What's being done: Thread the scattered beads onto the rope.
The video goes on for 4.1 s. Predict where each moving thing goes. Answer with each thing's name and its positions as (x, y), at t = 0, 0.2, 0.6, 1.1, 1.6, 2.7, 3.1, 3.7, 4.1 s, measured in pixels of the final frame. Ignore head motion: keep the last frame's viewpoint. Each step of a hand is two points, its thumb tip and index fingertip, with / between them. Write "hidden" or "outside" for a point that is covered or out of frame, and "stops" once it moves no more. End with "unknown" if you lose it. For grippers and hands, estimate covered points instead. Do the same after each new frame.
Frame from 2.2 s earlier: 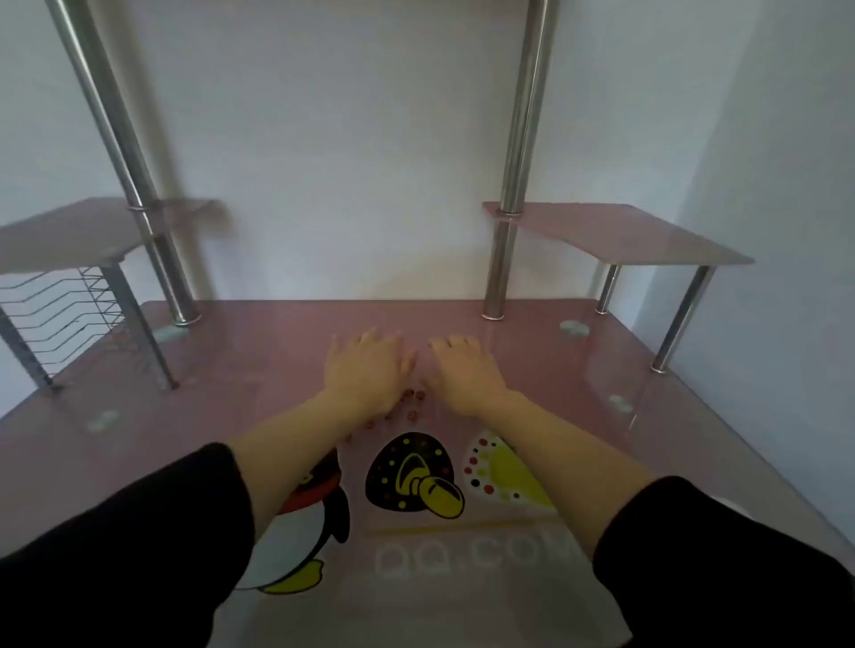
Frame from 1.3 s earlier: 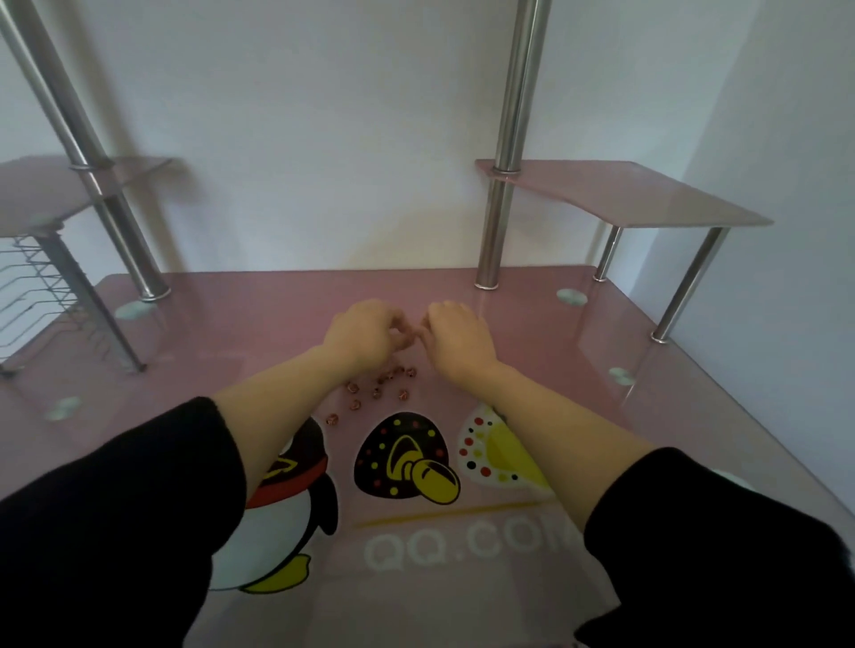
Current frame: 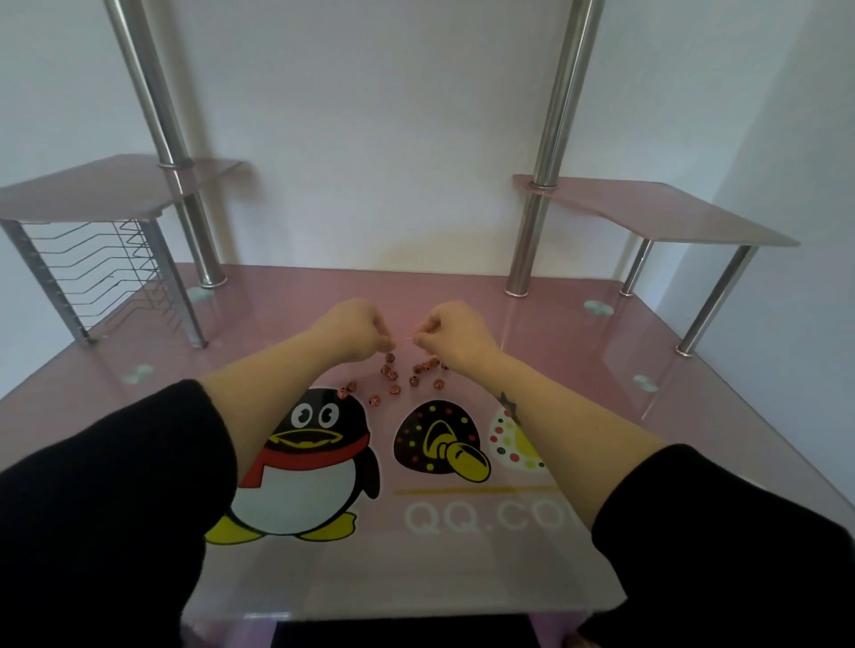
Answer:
reddish-brown bead: (389, 358) (390, 361) (394, 346) (400, 327) (401, 327) (406, 332) (405, 332) (408, 331) (419, 332)
left hand: (395, 342)/(390, 343) (400, 350)/(392, 351) (399, 341)/(389, 342) (395, 331)/(399, 322) (397, 339)/(398, 316) (404, 343)/(403, 322) (402, 343)/(399, 319) (402, 342)/(401, 324) (394, 332)/(392, 317)
right hand: (414, 332)/(417, 340) (414, 337)/(416, 344) (414, 334)/(414, 341) (415, 318)/(415, 324) (411, 320)/(412, 327) (411, 324)/(415, 332) (410, 336)/(407, 318) (407, 338)/(405, 329) (415, 337)/(416, 332)

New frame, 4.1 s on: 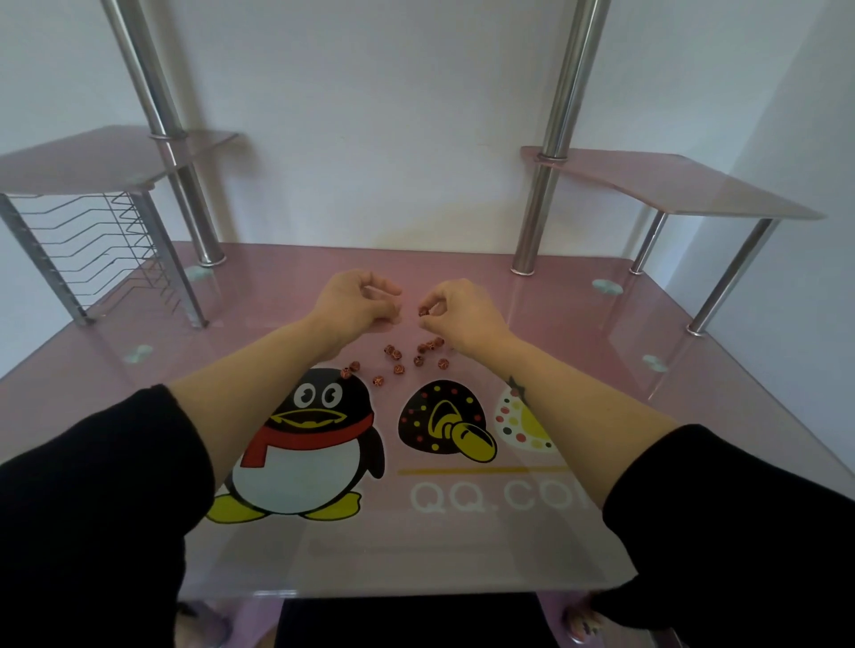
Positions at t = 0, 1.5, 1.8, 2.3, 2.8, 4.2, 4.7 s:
reddish-brown bead: (389, 350) (389, 350) (390, 348) (396, 329) (398, 320) (403, 319) (404, 320)
left hand: (398, 312)/(395, 296) (376, 348)/(396, 338) (385, 356)/(397, 347) (394, 335)/(392, 329) (397, 332)/(397, 321) (393, 326)/(405, 314) (394, 326)/(405, 316)

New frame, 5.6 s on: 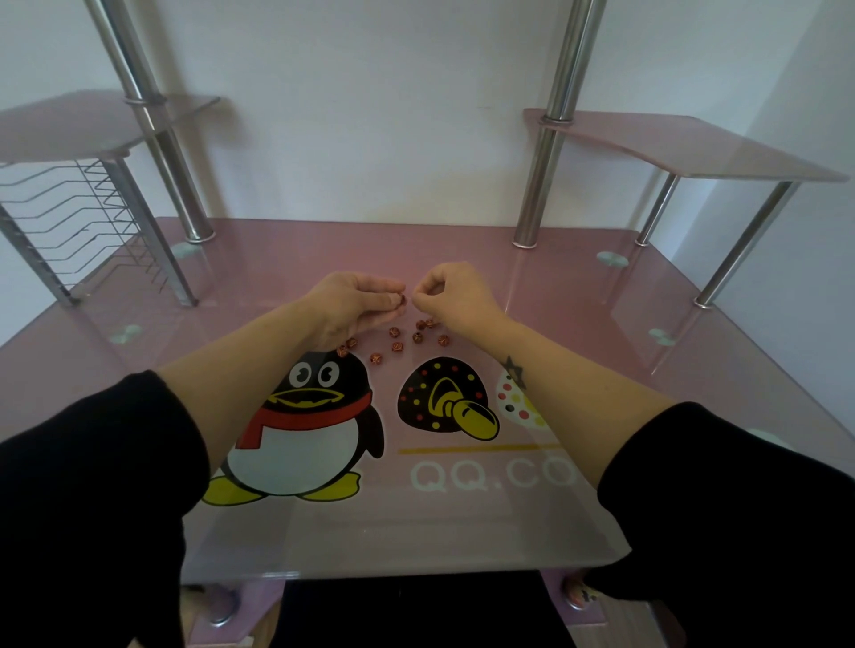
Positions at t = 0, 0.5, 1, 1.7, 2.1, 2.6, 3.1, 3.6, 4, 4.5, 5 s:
reddish-brown bead: (394, 333) (394, 333) (394, 333) (394, 333) (394, 333) (394, 333) (394, 333) (394, 333) (394, 333) (396, 332) (387, 297)
left hand: (394, 304)/(403, 291) (390, 304)/(401, 291) (390, 307)/(401, 291) (391, 306)/(402, 293) (390, 307)/(401, 292) (393, 308)/(403, 292) (401, 298)/(397, 295) (390, 286)/(381, 292) (391, 285)/(386, 287) (399, 335)/(406, 330) (380, 302)/(390, 293)
right hand: (416, 297)/(417, 300) (416, 295)/(418, 299) (413, 301)/(415, 304) (413, 304)/(415, 308) (412, 304)/(415, 308) (410, 298)/(410, 306) (405, 304)/(399, 295) (412, 304)/(402, 296) (404, 299)/(397, 292) (411, 299)/(407, 307) (403, 291)/(404, 296)

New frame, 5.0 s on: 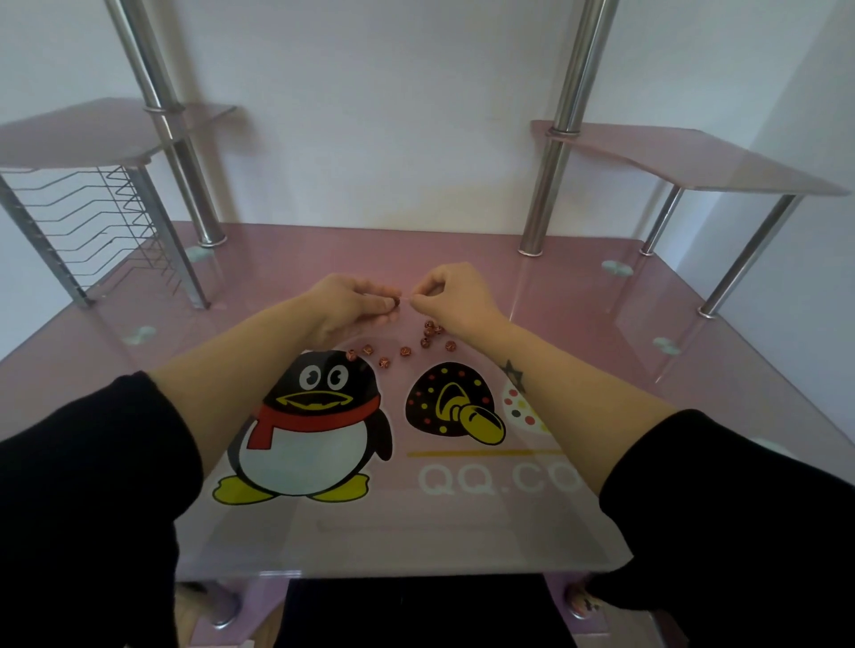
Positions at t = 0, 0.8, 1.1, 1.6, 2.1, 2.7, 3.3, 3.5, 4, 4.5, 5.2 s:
reddish-brown bead: (395, 302) (392, 297) (394, 293) (396, 298) (397, 299) (398, 301) (399, 301) (397, 301) (395, 328) hidden hidden
reddish-brown bead: (367, 350) (367, 350) (367, 350) (367, 350) (367, 350) (367, 350) (367, 350) (367, 350) (367, 350) (367, 350) (376, 316)
left hand: (388, 307)/(398, 298) (388, 303)/(391, 290) (389, 300)/(391, 289) (390, 305)/(391, 293) (392, 306)/(392, 295) (394, 308)/(395, 297) (395, 304)/(394, 302) (394, 300)/(389, 304) (397, 287)/(384, 296) (382, 308)/(361, 316) (378, 328)/(385, 322)
right hand: (412, 297)/(412, 301) (417, 293)/(416, 298) (415, 291)/(415, 299) (413, 291)/(414, 300) (407, 294)/(412, 301) (403, 295)/(404, 302) (400, 304)/(397, 290) (396, 306)/(390, 298) (402, 308)/(383, 289) (401, 302)/(403, 308) (405, 303)/(405, 302)

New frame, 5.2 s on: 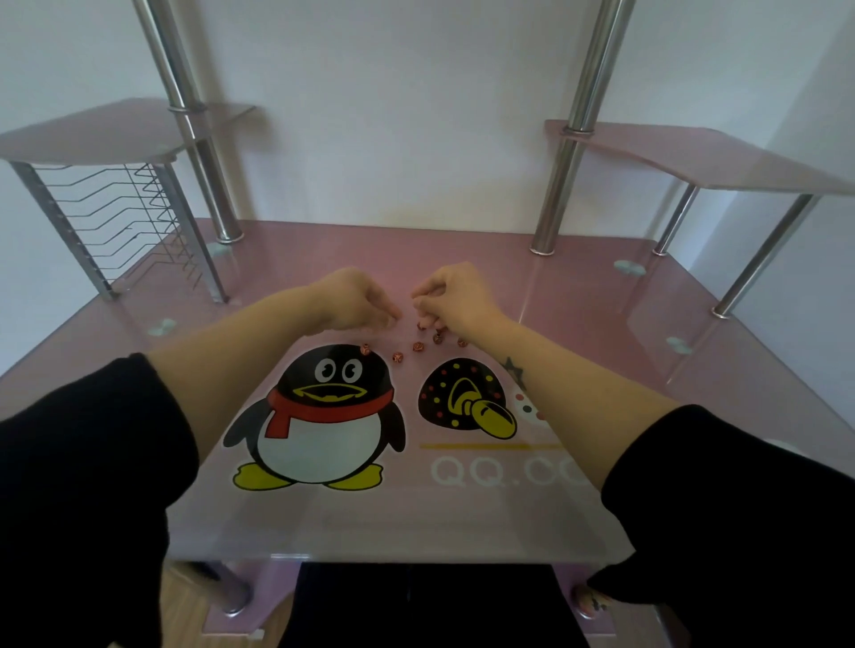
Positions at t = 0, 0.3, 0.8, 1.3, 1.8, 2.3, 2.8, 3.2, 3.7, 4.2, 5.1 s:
thin clear string: (410, 299) (409, 292) (407, 294) (407, 296) (406, 299) (402, 300) (398, 301) (394, 302) (396, 310) (407, 303) (405, 306)
reddish-brown bead: (390, 312) (393, 298) (396, 294) (398, 296) (400, 299) (403, 299) hidden hidden hidden hidden hidden
reddish-brown bead: (365, 349) (365, 349) (365, 349) (365, 349) (365, 349) (365, 349) (365, 349) (365, 349) (366, 345) (393, 305) (395, 306)
left hand: (390, 324)/(398, 318) (388, 301)/(396, 295) (391, 291)/(399, 294) (391, 294)/(400, 297) (396, 299)/(402, 298) (401, 301)/(402, 299) (396, 291)/(393, 292) (388, 314)/(381, 311) (380, 337)/(387, 330) (387, 310)/(398, 306) (386, 313)/(396, 305)
right hand: (418, 299)/(417, 299) (416, 289)/(413, 295) (410, 287)/(414, 300) (409, 293)/(414, 306) (406, 298)/(407, 308) (401, 306)/(400, 285) (403, 319)/(390, 282) (399, 302)/(401, 307) (400, 307)/(401, 311) (412, 301)/(413, 305) (408, 303)/(411, 306)

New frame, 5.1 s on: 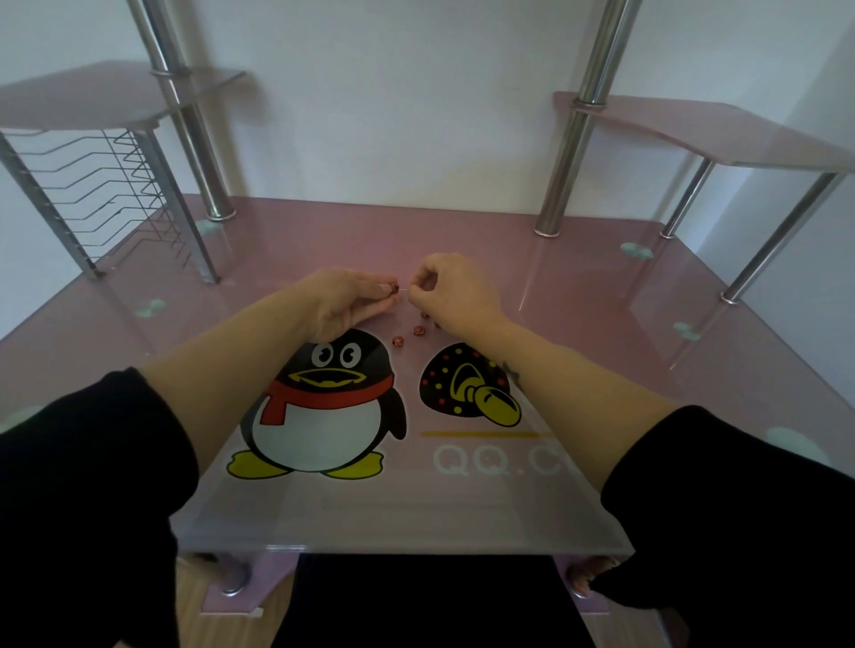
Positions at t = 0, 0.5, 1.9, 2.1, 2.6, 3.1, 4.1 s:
reddish-brown bead: (398, 342) (398, 342) (398, 342) (398, 342) (395, 315) (391, 288) (392, 294)
left hand: (386, 296)/(397, 287) (390, 295)/(399, 287) (391, 267)/(388, 268) (392, 322)/(392, 313) (392, 317)/(399, 311) (386, 295)/(395, 289) (386, 306)/(395, 289)

